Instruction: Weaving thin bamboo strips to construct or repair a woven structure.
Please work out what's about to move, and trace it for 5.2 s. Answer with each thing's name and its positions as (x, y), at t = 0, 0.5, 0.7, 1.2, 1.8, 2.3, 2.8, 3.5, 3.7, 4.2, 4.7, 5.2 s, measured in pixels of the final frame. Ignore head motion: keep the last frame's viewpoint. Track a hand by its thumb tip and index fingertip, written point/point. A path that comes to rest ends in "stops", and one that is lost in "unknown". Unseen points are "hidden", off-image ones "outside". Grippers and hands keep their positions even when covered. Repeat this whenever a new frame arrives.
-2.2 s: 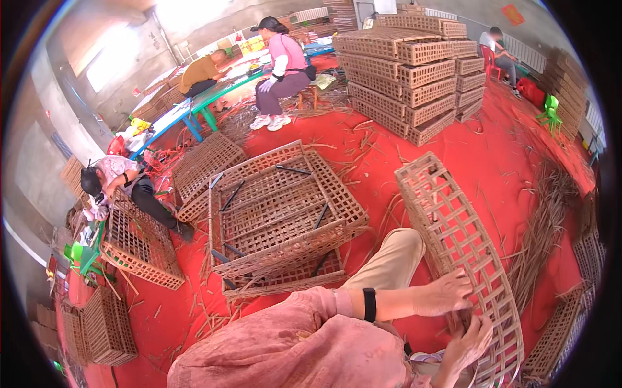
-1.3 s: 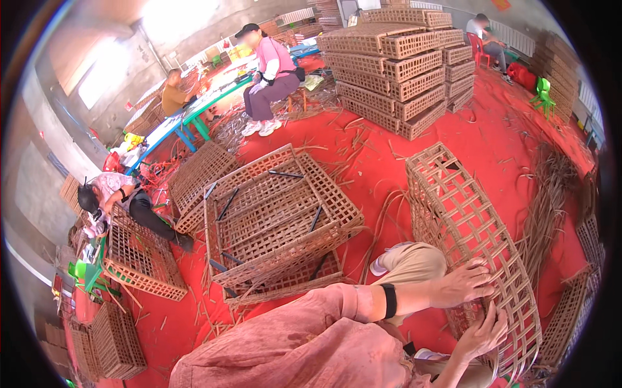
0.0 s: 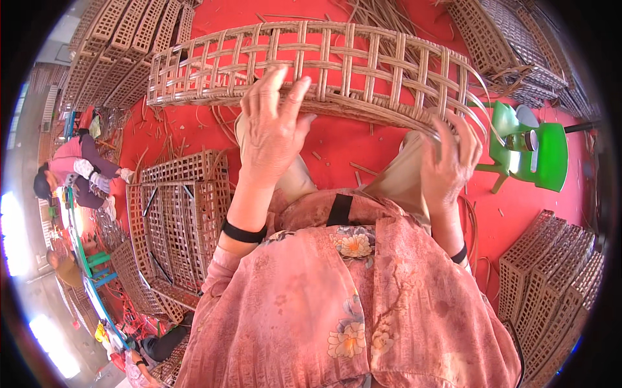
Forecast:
woven lattice basket frame: (316, 73) (307, 70) (307, 64) (307, 64) (307, 64) (307, 64) (310, 52) (318, 62) (317, 63) (334, 66) stops
bunch of thin bamboo strips: (413, 114) (427, 134) (456, 171) (260, 96) (169, 146) (329, 124) (327, 131) (393, 98) (399, 101) (459, 132) (434, 110) (442, 113)
left hand: (307, 115)/(307, 81) (394, 135)/(402, 113) (442, 172)/(441, 147) (151, 8)/outside (45, 151)/(33, 125) (336, 84)/(329, 83) (349, 84)/(345, 80) (380, 96)/(382, 86) (385, 100)/(385, 87) (444, 116)/(445, 103) (425, 107)/(420, 99) (430, 107)/(428, 100)
right hand: (427, 134)/(436, 117) (443, 164)/(449, 155) (469, 191)/(471, 187) (522, 170)/(505, 154) (256, 168)/(235, 126) (377, 138)/(369, 135) (378, 98)/(386, 104) (434, 112)/(428, 107) (429, 115)/(422, 104) (474, 140)/(469, 141) (444, 120)/(464, 113) (453, 125)/(474, 104)

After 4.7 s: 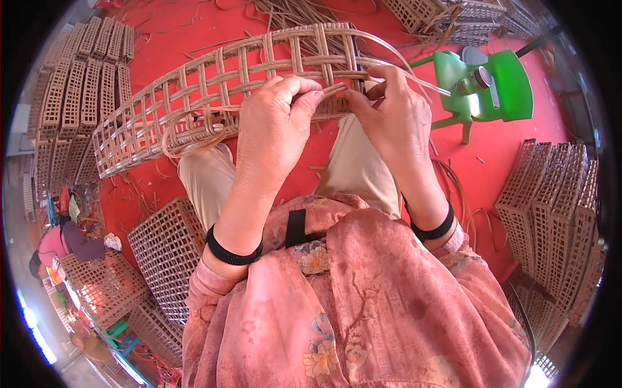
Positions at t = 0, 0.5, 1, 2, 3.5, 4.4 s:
woven lattice basket frame: (231, 89) (230, 92) (223, 95) (221, 94) (212, 102) (210, 100)
bunch of thin bamboo strips: (330, 91) (343, 90) (355, 95) (432, 91) (446, 101) (451, 103)
left hand: (318, 94)/(312, 87) (325, 90)/(324, 84) (352, 93)/(350, 96) (236, 108)/(235, 100) (286, 128)/(283, 97) (354, 115)/(357, 99)
right hand: (349, 96)/(373, 79) (361, 96)/(376, 65) (379, 97)/(370, 99) (492, 103)/(486, 105) (506, 117)/(499, 119) (508, 123)/(501, 121)

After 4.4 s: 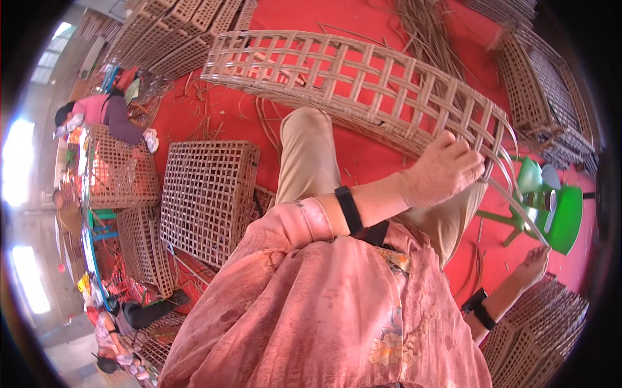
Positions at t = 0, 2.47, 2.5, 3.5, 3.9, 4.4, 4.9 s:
woven lattice basket frame: (364, 85) (271, 51) (266, 48) (272, 92) (326, 86) (401, 85) (394, 108)
bunch of thin bamboo strips: (520, 209) (457, 150) (457, 150) (457, 150) (457, 150) (322, 168) (411, 155)
left hand: (470, 179)/(479, 169) (115, 88)/(137, 63) (97, 90)/(117, 64) (450, 187)/(461, 171) (322, 192)/(323, 169) (252, 128)/(232, 115) (244, 47)/(241, 43)
right hand: (549, 249)/(545, 245) (392, 122)/(397, 104) (391, 114)/(395, 97) (229, 153)/(174, 104) (428, 165)/(479, 119) (508, 199)/(520, 185) (481, 196)/(495, 188)

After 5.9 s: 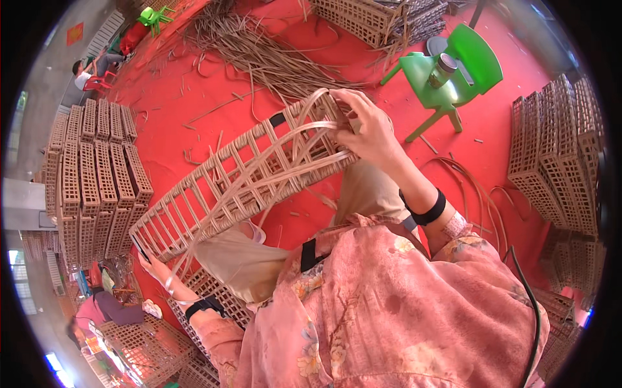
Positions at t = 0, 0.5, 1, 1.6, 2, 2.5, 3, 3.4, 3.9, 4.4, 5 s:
bunch of thin bamboo strips: (258, 184) (275, 201) (287, 223) (352, 202) (317, 218) (268, 205) (220, 248) (192, 255) (197, 258) (161, 248) (128, 292)
thin bamboo strip: (304, 114) (304, 114) (304, 114) (304, 114) (250, 121) (318, 63) hidden hidden hidden hidden hidden
left hand: (143, 248)/(138, 249) (145, 249)/(136, 250) (169, 212)/(176, 200) (368, 198)/(373, 165) (298, 270)/(305, 240) (183, 286)/(192, 255) (168, 294)/(174, 267) (245, 278)/(264, 262) (147, 293)/(159, 302) (121, 304)/(133, 305) (116, 349)/(123, 347)
right hand: (339, 130)/(334, 95) (362, 125)/(333, 105) (469, 156)/(464, 151) (419, 112)/(409, 115) (259, 3)/(263, 10) outside (208, 259)/(238, 260) (193, 250)/(207, 252) (209, 262)/(235, 264) (139, 293)/(171, 296) (125, 340)/(139, 336)

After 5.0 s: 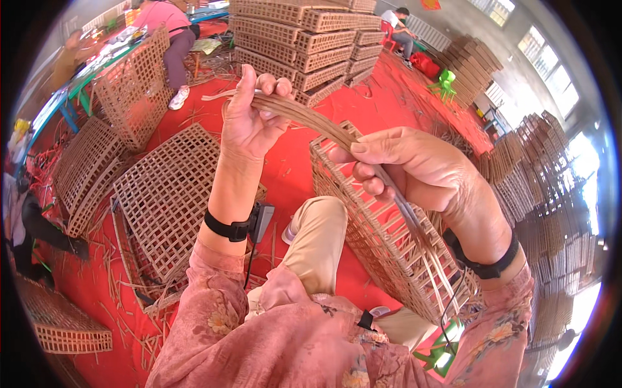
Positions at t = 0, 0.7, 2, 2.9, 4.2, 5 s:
bunch of thin bamboo strips: (326, 126) (321, 138) (444, 341) (424, 333) (430, 327) (446, 321)
left hand: (241, 68)/(263, 91) (320, 121)/(322, 126) (454, 319)/(452, 318) (423, 330)/(429, 321) (437, 319)/(434, 317) (444, 307)/(446, 299)
right hand: (356, 145)/(335, 161) (342, 153)/(336, 156) (459, 377)/(462, 371) (423, 345)/(421, 341) (425, 336)/(432, 330) (443, 328)/(442, 331)

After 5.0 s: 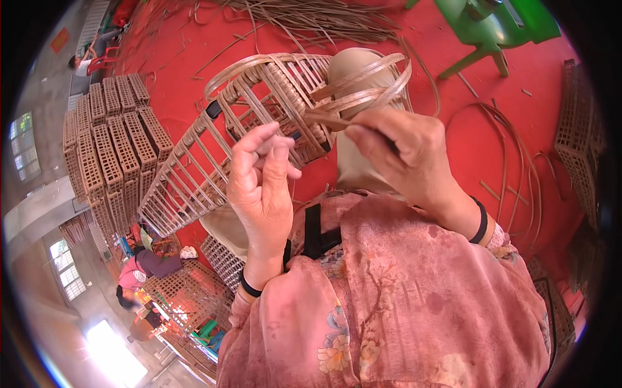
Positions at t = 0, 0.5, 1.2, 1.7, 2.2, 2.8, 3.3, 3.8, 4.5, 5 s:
woven lattice basket frame: (228, 136) (230, 139) (231, 142) (230, 141) (233, 143) (234, 144) (236, 146) (240, 141) stops
bunch of thin bamboo strips: (335, 122) (332, 127) (333, 127) (324, 125) (334, 125) (302, 124) (297, 127) (292, 127) (293, 131) (296, 122)
left hand: (285, 146)/(277, 126) (310, 146)/(281, 120) (313, 137)/(291, 121) (301, 138)/(290, 110) (276, 135)/(272, 125) (257, 138)/(245, 120) (234, 151)/(235, 142) (228, 160)/(217, 139) (224, 157)/(218, 144) (228, 155)/(223, 142)
right hand: (352, 132)/(361, 131) (348, 135)/(362, 139) (349, 138)/(370, 150) (339, 127)/(348, 125) (381, 128)/(381, 122) (349, 116)/(353, 110) (378, 106)/(386, 107) (350, 109)/(355, 100) (396, 113)/(395, 102) (392, 113)/(390, 109)

